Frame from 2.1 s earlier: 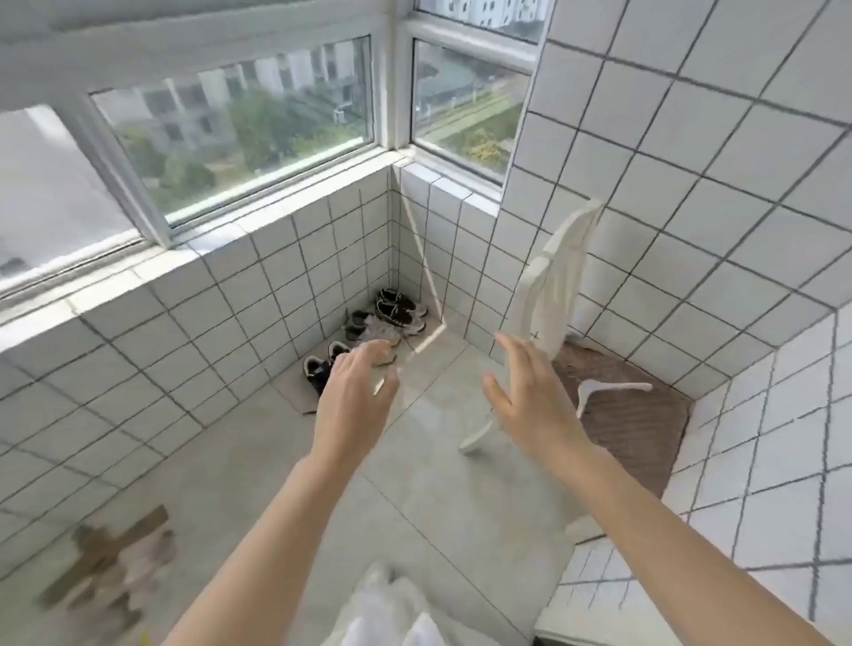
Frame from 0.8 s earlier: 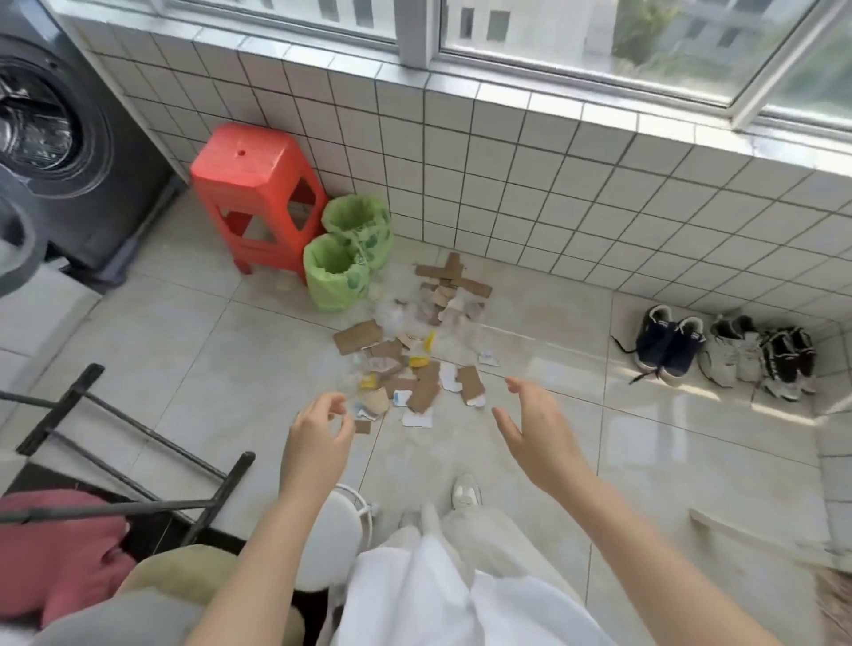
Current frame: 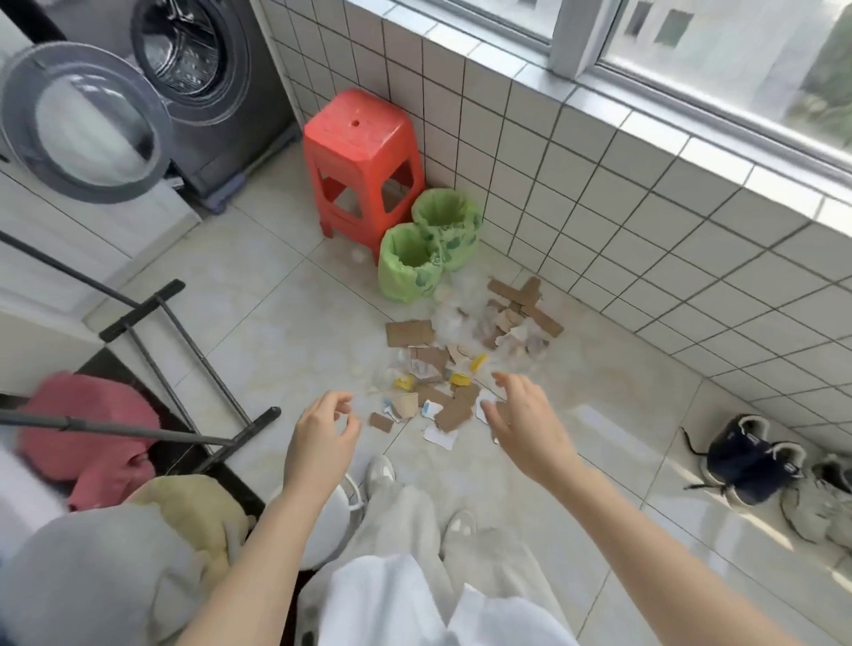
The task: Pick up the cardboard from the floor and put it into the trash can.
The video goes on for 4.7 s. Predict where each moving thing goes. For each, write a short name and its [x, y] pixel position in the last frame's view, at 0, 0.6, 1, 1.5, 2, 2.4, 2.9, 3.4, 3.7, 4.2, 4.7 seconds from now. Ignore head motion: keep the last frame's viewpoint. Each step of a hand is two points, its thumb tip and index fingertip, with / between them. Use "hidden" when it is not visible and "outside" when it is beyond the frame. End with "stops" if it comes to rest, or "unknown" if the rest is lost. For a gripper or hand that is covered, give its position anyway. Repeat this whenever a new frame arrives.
left hand: [349, 418]/[351, 401] [319, 340]/[326, 331] [336, 321]/[342, 313] [347, 291]/[354, 287] [389, 321]/[394, 319] [410, 343]/[414, 342] [419, 352]/[422, 351] [410, 363]/[414, 362] [398, 362]/[402, 360] [405, 341]/[409, 331] [410, 344]/[410, 322]
right hand: [486, 396]/[494, 372] [437, 351]/[450, 335] [449, 329]/[462, 320] [444, 309]/[457, 307] [449, 342]/[461, 340] [445, 366]/[452, 362] [442, 375]/[449, 370] [434, 393]/[442, 387] [435, 398]/[443, 389] [441, 377]/[448, 378] [442, 370]/[448, 372]

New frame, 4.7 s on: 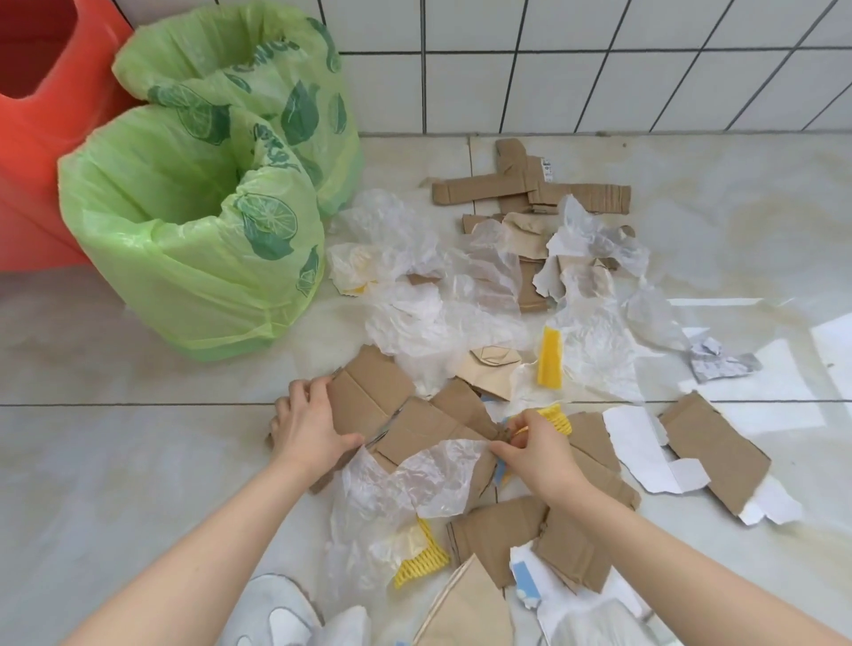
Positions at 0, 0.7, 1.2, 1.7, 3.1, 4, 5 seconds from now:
folded brown cardboard pieces: [357, 404] [374, 383] [446, 438] [441, 458] [366, 362] [348, 322] outside
torn brown cardboard pieces: [469, 410] [532, 405] [580, 498] [588, 515] [522, 447] [479, 411] [239, 94]
left hand: [361, 435]/[322, 380] [365, 404]/[361, 387] [449, 439]/[445, 426] [452, 454]/[441, 439] [366, 377]/[355, 361] [349, 324]/[337, 310] [13, 80]/outside
right hand: [490, 442]/[508, 437] [604, 433]/[593, 391] [616, 503]/[629, 509] [617, 524]/[627, 528] [553, 443]/[561, 440] [514, 402]/[508, 396] [248, 22]/outside

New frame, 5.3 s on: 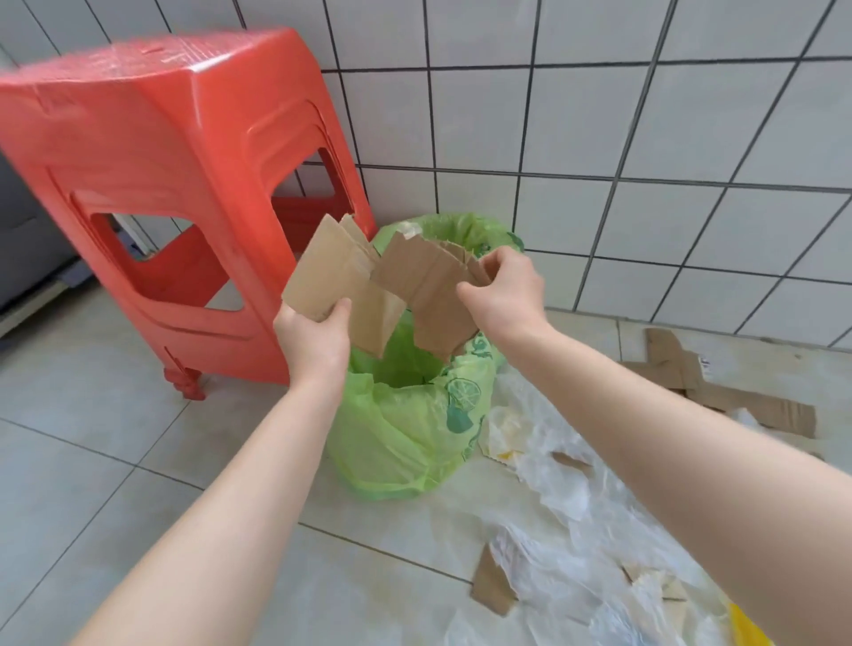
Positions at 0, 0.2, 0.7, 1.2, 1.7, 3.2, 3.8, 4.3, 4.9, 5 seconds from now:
folded brown cardboard pieces: [341, 280] [355, 320] [368, 368] [375, 368] stops
torn brown cardboard pieces: [429, 286] [415, 326] [422, 371] hidden hidden hidden hidden hidden hidden hidden
left hand: [346, 297]/[324, 280] [362, 333]/[350, 328] [358, 373]/[348, 372] [426, 382]/[427, 364] outside/[591, 640] outside outside outside outside outside
right hand: [466, 283]/[470, 271] [441, 327]/[445, 319] [415, 372]/[441, 361] [518, 386]/[510, 373] outside outside outside outside outside outside

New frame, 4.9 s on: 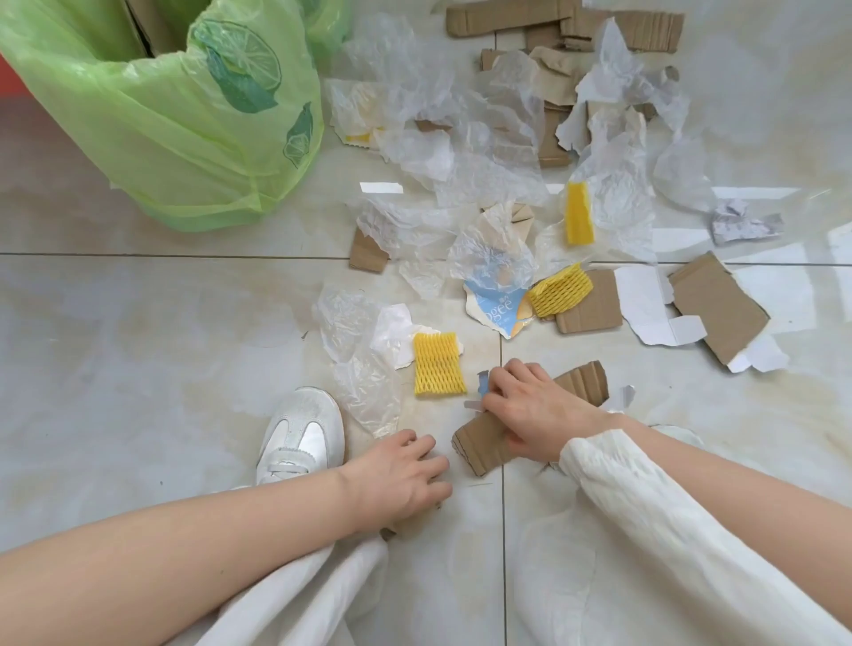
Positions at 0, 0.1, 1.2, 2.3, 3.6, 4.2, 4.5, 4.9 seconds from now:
tan rounded cardboard piece: [406, 523] [410, 510] [401, 370] [401, 362] outside outside outside [123, 8]
long corrugated cardboard strip: [526, 420] [529, 418] [534, 372] [509, 391] outside outside outside outside
left hand: [391, 497]/[419, 492] [377, 496]/[412, 483] [407, 368]/[398, 332] [411, 366]/[390, 343] outside outside outside [312, 138]/[324, 114]
right hand: [516, 436]/[502, 412] [509, 422]/[494, 403] [529, 355]/[523, 342] [493, 358]/[501, 354] outside outside outside [454, 144]/[441, 139]

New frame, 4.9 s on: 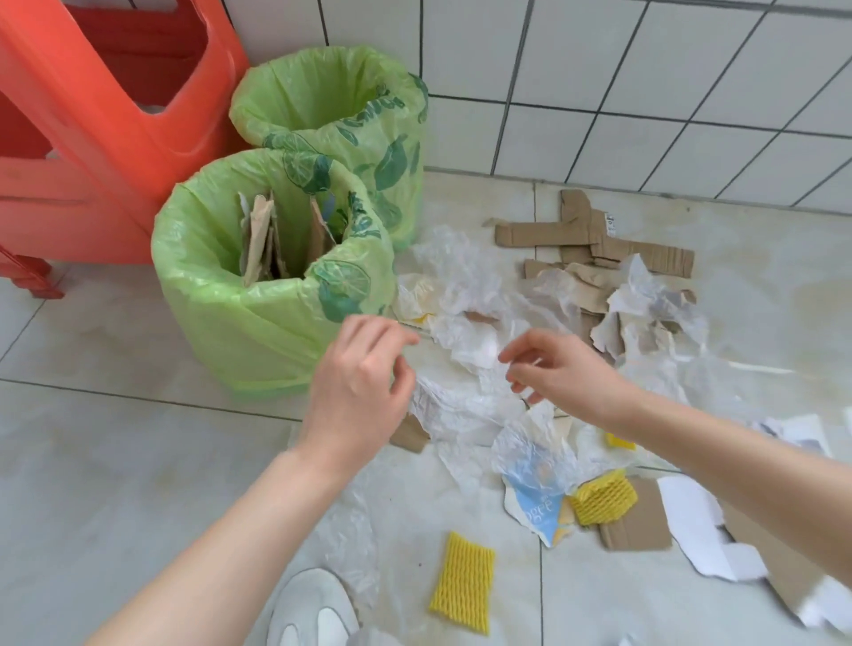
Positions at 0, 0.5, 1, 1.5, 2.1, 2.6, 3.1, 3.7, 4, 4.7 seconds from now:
small brown cardboard square: [410, 433] [410, 433] [417, 416] [424, 442] [488, 482] [544, 527] [549, 525] [524, 561] [539, 555] [509, 430]
flat brown cardboard scraps: [639, 518] [639, 518] [630, 524] [624, 550] [650, 547] [615, 557] [633, 546] [618, 552] [629, 555] [687, 536]
wide brown cardboard rectangle: [776, 557] [776, 557] [776, 557] [776, 557] [776, 557] [776, 557] [776, 557] [776, 557] [776, 557] [765, 539]
blue printed paper box piece: [537, 503] [537, 503] [537, 503] [537, 503] [537, 503] [558, 508] [554, 521] [522, 543] [522, 557] [528, 469]
yellow foam net sleeve: [603, 498] [603, 498] [603, 498] [593, 506] [605, 522] [592, 573] [581, 621] stops
left hand: [394, 357]/[408, 340] [413, 458]/[419, 448] [428, 438]/[423, 394] [428, 463]/[396, 400] [474, 493]/[472, 493] [528, 499]/[538, 492] [535, 523]/[531, 518] [484, 549]/[507, 542] [517, 529]/[526, 525] [510, 457]/[510, 443]
right hand: [516, 369]/[504, 362] [659, 511]/[641, 495] [637, 554]/[628, 485] [634, 602]/[641, 530] [673, 554]/[663, 542] [608, 581]/[611, 579] [655, 552]/[677, 558] [649, 562]/[625, 516] [637, 557]/[654, 562] [707, 528]/[714, 531]

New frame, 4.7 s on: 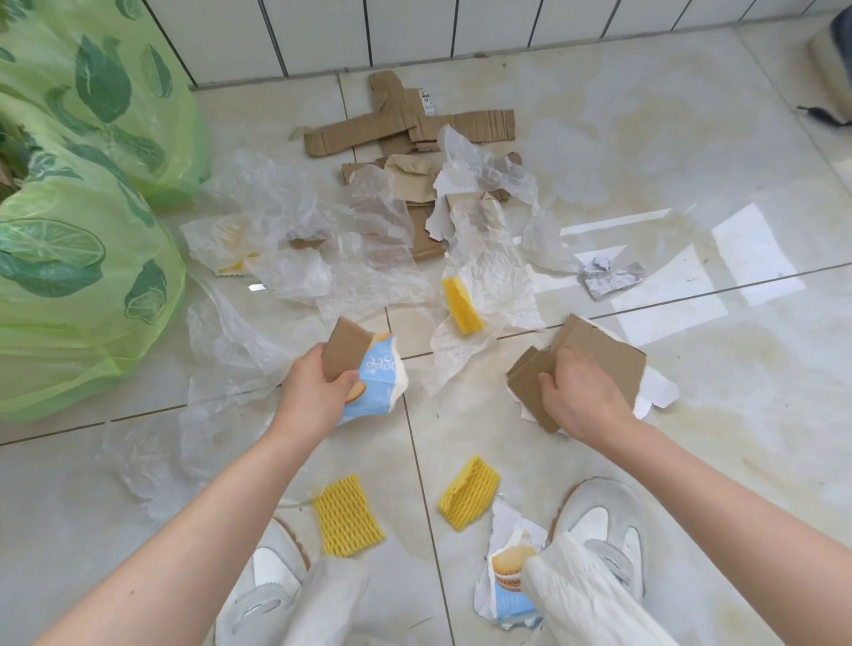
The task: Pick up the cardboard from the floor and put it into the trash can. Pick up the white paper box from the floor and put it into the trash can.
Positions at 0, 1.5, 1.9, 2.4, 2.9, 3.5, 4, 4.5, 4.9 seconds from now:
small brown cardboard square: [346, 348] [316, 344] [95, 258] outside outside outside hidden hidden hidden
flat brown cardboard scraps: [535, 385] [486, 362] [249, 260] outside outside outside hidden hidden hidden
wide brown cardboard rectangle: [602, 362] [520, 364] [293, 261] outside outside hidden hidden hidden hidden
blue printed paper box piece: [375, 378] [346, 380] [213, 277] outside outside outside outside hidden hidden
white rectangular paper box piece: [655, 390] [655, 390] [655, 390] [655, 390] [655, 390] [655, 390] [655, 390] [561, 358] [554, 375]
left hand: [353, 374]/[351, 360] [327, 370]/[311, 376] [152, 280]/[136, 258] outside outside [173, 265]/[168, 225] [444, 469]/[455, 442] [466, 473]/[497, 430] [455, 449]/[476, 429]
right hand: [548, 371]/[558, 372] [523, 357]/[518, 334] [318, 256]/[311, 222] outside outside [327, 262]/[315, 254] [554, 392]/[547, 371] [553, 389]/[581, 332] [541, 395]/[574, 347]

